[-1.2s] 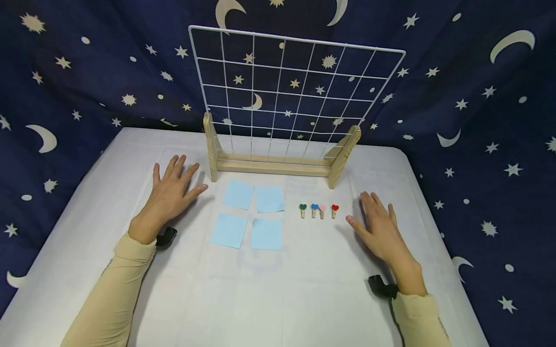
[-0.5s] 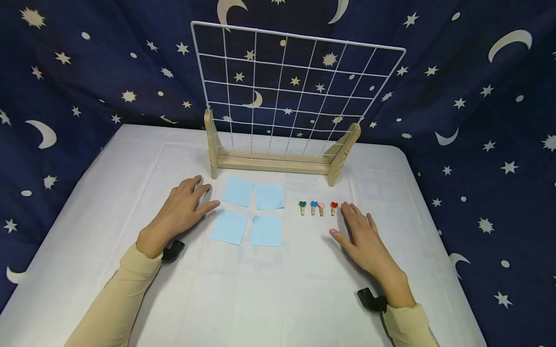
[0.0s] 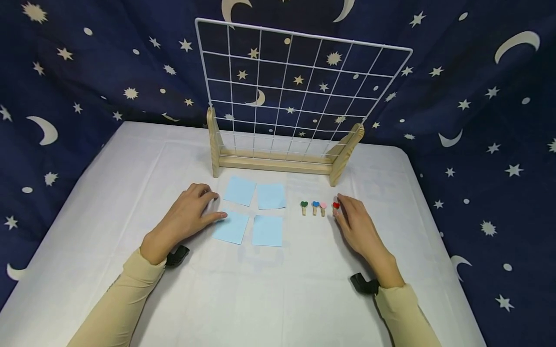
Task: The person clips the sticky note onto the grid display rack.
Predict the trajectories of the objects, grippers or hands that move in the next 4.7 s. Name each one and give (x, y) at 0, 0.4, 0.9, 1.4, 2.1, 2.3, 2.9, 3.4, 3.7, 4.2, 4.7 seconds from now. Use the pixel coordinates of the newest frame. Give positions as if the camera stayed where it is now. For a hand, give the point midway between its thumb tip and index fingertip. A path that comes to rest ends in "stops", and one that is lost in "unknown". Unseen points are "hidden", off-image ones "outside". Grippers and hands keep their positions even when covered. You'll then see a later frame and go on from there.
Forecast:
light blue sticky note: (231, 227) (231, 227) (231, 225) (230, 228) (232, 223) (232, 220) (234, 195) (238, 182) (239, 175) (240, 162) (239, 155)
red heart wooden clip: (335, 206) (335, 206) (336, 207) (338, 208) (335, 215) (334, 212) (310, 194) (293, 184) (283, 173) (274, 156) (260, 143)
left hand: (230, 209) (233, 217) (234, 218) (232, 217) (233, 209) (231, 205) (232, 185) (236, 169) (238, 163) (238, 152) (238, 143)
right hand: (347, 204) (344, 205) (343, 208) (344, 210) (343, 214) (341, 213) (320, 194) (304, 181) (293, 170) (283, 154) (269, 138)

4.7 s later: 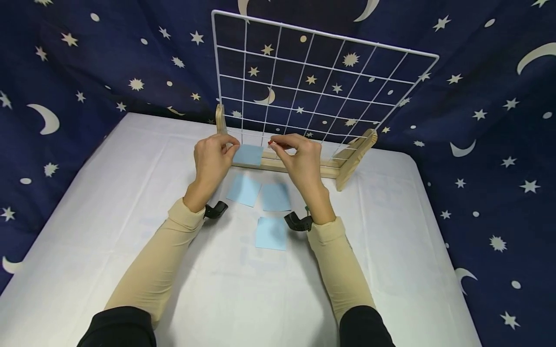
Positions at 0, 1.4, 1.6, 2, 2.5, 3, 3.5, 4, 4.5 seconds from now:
light blue sticky note: (248, 155) (245, 144) stops
red heart wooden clip: (270, 144) (253, 134) stops
left hand: (246, 143) (242, 132) (242, 129) (242, 128) (252, 145) (259, 165) (264, 185) (268, 202) (271, 217)
right hand: (280, 139) (262, 129) (265, 129) (274, 131) (296, 145) (317, 166) (333, 183) (336, 197) (338, 206)

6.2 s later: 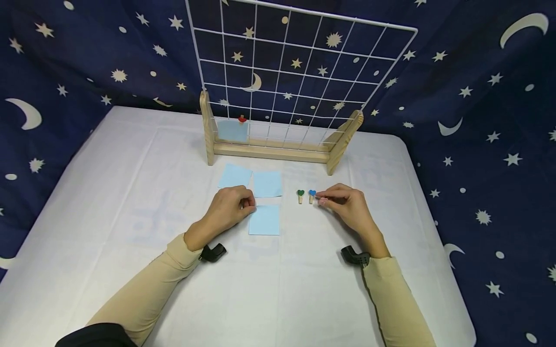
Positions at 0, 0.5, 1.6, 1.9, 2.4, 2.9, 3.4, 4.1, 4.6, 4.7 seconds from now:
light blue sticky note: (265, 220) (265, 220) (269, 213) (270, 206) (271, 190) (272, 176) (269, 169) (271, 157) (271, 150) (271, 149)
pink heart wooden clip: (320, 199) (322, 197) (317, 191) (311, 185) (304, 175) (299, 161) (294, 150) (290, 135) (285, 131) (285, 130)
left hand: (263, 209) (263, 210) (268, 200) (268, 194) (270, 178) (272, 166) (266, 157) (269, 146) (268, 140) (268, 139)
right hand: (329, 199) (330, 199) (328, 191) (322, 183) (315, 171) (311, 157) (305, 145) (300, 130) (296, 126) (295, 126)

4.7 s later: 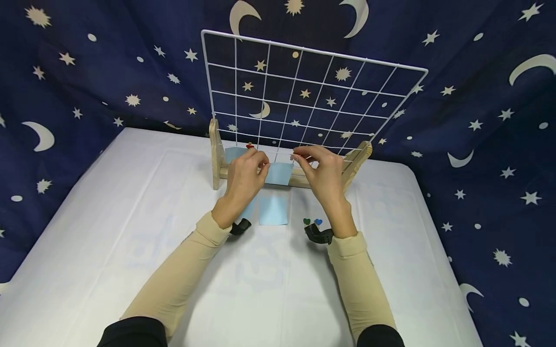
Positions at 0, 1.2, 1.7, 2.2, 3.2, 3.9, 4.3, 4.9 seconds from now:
left hand: (276, 164) (276, 155) (276, 156) (276, 155) (276, 172) (277, 200) (277, 208) (275, 208)
right hand: (303, 152) (297, 150) (296, 150) (303, 148) (321, 168) (330, 192) (331, 206) (331, 219)

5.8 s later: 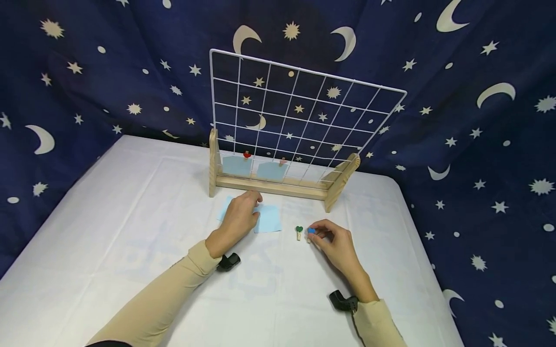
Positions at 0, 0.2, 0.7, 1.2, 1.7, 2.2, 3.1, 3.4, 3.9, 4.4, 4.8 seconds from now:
light blue sticky note: (268, 219) (268, 219) (268, 221) (269, 219) (270, 219) (271, 218) (282, 213) (289, 203) (299, 195) (306, 189) (310, 183)
blue heart wooden clip: (312, 231) (311, 233) (310, 234) (312, 236) (312, 231) (314, 224) (323, 199) (324, 189) (324, 179) (321, 172) (319, 169)
left hand: (267, 208) (267, 209) (265, 210) (266, 210) (269, 207) (272, 206) (284, 201) (291, 197) (301, 189) (309, 182) (312, 176)
right hand: (319, 233) (319, 233) (318, 235) (319, 237) (323, 232) (325, 225) (334, 197) (336, 188) (334, 177) (334, 169) (331, 165)

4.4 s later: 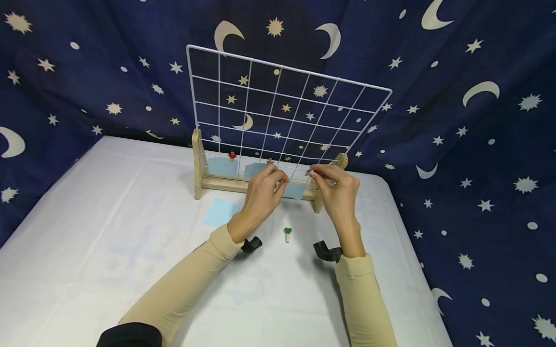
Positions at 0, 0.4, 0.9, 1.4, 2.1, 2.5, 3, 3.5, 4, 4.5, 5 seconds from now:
light blue sticky note: (294, 190) (298, 184) (297, 180) stops
left hand: (296, 182) (299, 176) (299, 174) (298, 171) (300, 170) (299, 169) (300, 167) (299, 170) (288, 182) (269, 186) (247, 191)
right hand: (321, 169) (318, 165) (317, 166) (316, 165) (314, 165) (313, 165) (314, 164) (319, 166) (323, 172) (322, 188) (314, 207)

